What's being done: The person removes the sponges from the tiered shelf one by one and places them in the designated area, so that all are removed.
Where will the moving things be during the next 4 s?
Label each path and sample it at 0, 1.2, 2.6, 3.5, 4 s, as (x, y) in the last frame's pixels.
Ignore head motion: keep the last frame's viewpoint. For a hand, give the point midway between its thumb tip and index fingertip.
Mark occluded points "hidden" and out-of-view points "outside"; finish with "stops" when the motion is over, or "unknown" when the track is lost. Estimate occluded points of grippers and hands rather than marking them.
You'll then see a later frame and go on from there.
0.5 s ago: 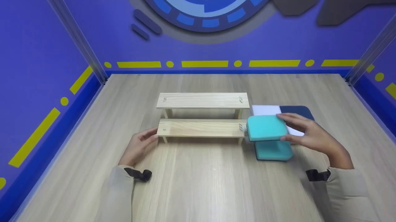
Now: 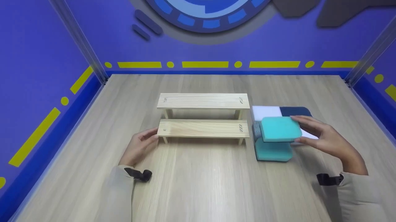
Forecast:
teal sponge: (281, 129) (309, 140) (315, 150) (313, 153) (311, 152)
right hand: (295, 132) (323, 140) (327, 149) (324, 153) (322, 154)

